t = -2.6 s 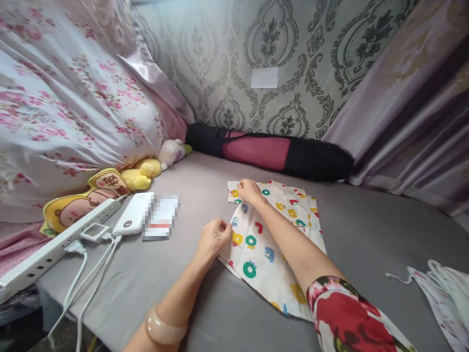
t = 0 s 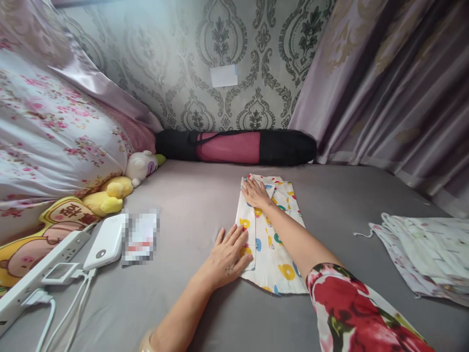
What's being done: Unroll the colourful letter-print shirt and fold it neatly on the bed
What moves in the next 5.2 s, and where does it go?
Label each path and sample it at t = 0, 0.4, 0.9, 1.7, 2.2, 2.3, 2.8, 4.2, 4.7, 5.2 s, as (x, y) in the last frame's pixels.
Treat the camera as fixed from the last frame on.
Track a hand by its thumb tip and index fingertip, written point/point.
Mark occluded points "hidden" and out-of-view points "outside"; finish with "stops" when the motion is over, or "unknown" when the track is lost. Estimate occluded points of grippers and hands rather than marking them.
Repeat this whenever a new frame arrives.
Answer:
right hand: (244, 189)/(245, 182) (239, 186)/(241, 180) (240, 187)/(241, 181) (249, 189)/(249, 182) (256, 190)/(257, 183) (256, 190)/(257, 183) (267, 185)/(271, 179) (248, 185)/(250, 178) (248, 184)/(250, 178) (251, 190)/(252, 182)

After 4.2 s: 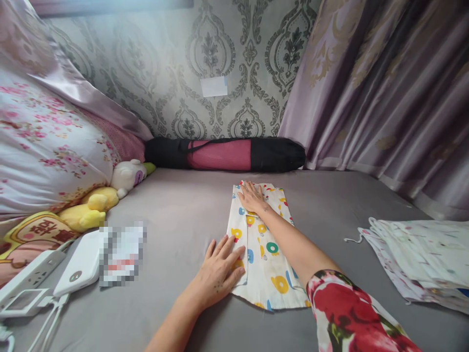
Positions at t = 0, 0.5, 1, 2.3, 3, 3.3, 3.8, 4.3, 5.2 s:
colourful letter-print shirt: (264, 245) (264, 245) (264, 245) (264, 245) (264, 245) (266, 243) (265, 243) (264, 227) (263, 224)
left hand: (242, 270)/(246, 250) (242, 269)/(245, 250) (242, 269)/(244, 250) (251, 281)/(249, 251) (222, 286)/(232, 293) (225, 280)/(230, 283) (222, 277)/(237, 270) (232, 253)/(228, 259) (244, 247)/(246, 229)
right hand: (239, 193)/(241, 186) (239, 191)/(241, 185) (242, 197)/(243, 189) (275, 265)/(275, 241) (315, 304)/(297, 297) (319, 298)/(300, 297) (316, 288)/(290, 268) (302, 260)/(304, 270) (281, 254)/(273, 236)

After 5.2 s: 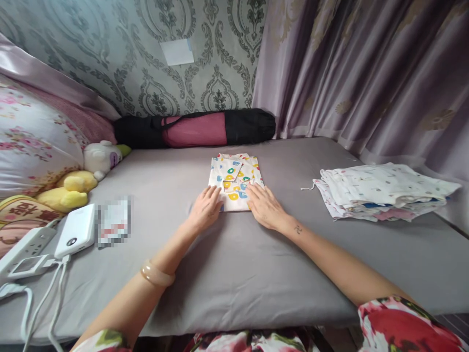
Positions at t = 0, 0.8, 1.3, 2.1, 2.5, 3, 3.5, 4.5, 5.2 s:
colourful letter-print shirt: (235, 183) (236, 182) (236, 182) (236, 182) (236, 182) (236, 182) (236, 181) (239, 221) (238, 198)
left hand: (221, 203)/(222, 190) (233, 208)/(231, 195) (233, 208)/(231, 195) (223, 206)/(222, 193) (231, 213)/(229, 197) (234, 209)/(230, 211) (232, 206)/(231, 209) unknown
right hand: (250, 203)/(245, 192) (232, 213)/(230, 198) (239, 211)/(233, 199) (249, 207)/(244, 196) (247, 210)/(244, 195) (238, 210)/(235, 199) (242, 206)/(238, 201) (292, 249)/(268, 247) (263, 183)/(263, 187)

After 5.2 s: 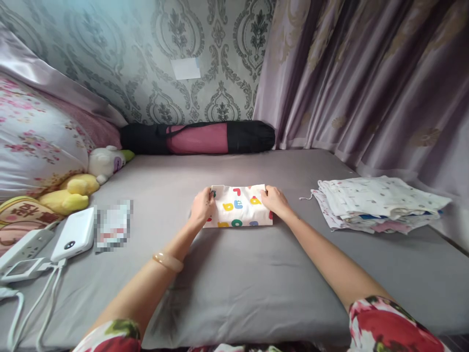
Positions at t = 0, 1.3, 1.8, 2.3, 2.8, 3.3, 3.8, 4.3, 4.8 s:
left hand: (211, 194)/(213, 199) (231, 196)/(228, 186) (234, 200)/(232, 190) (230, 197)/(224, 190) (226, 204)/(221, 192) (232, 203)/(227, 195) (234, 213)/(231, 200) (229, 219)/(232, 206) (237, 207)/(235, 196)
right hand: (263, 191)/(262, 196) (242, 193)/(240, 185) (236, 200)/(233, 190) (242, 197)/(246, 188) (253, 201)/(254, 191) (247, 201)/(248, 190) (244, 210)/(245, 197) (251, 213)/(246, 201) (240, 206)/(237, 194)

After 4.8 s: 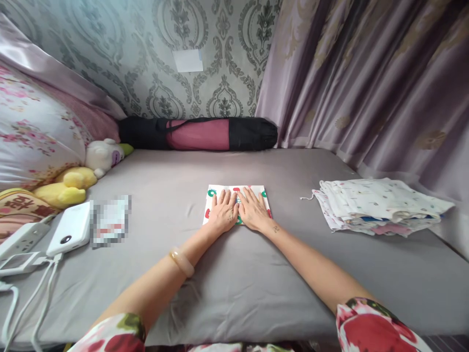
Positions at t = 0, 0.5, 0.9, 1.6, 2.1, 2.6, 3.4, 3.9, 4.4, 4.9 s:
left hand: (237, 205)/(235, 194) (237, 201)/(235, 190) (236, 200)/(236, 190) (235, 197)/(232, 187) (233, 195)/(222, 184) (231, 201)/(224, 189) (234, 200)/(222, 190) (227, 199)/(228, 193) (225, 190)/(224, 191) (224, 194)/(224, 189)
right hand: (241, 204)/(238, 191) (242, 201)/(239, 188) (241, 200)/(238, 190) (241, 198)/(239, 187) (244, 196)/(252, 184) (247, 195)/(254, 187) (247, 198)/(255, 188) (233, 205)/(232, 194) (243, 196)/(244, 187) (243, 197)/(244, 187)

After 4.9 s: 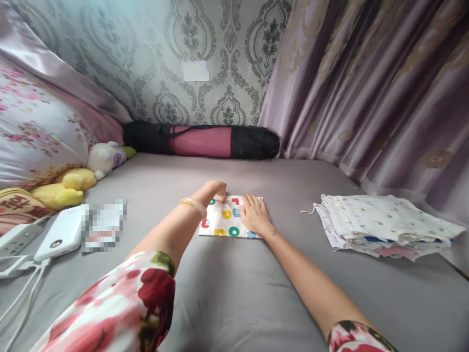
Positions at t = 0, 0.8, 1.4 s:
colourful letter-print shirt: (233, 216) (234, 219) (237, 195)
left hand: (222, 203)/(223, 198) (225, 196)/(231, 197) (208, 190)/(221, 189)
right hand: (242, 207)/(243, 196) (259, 201)/(250, 196) (264, 197)/(251, 196)

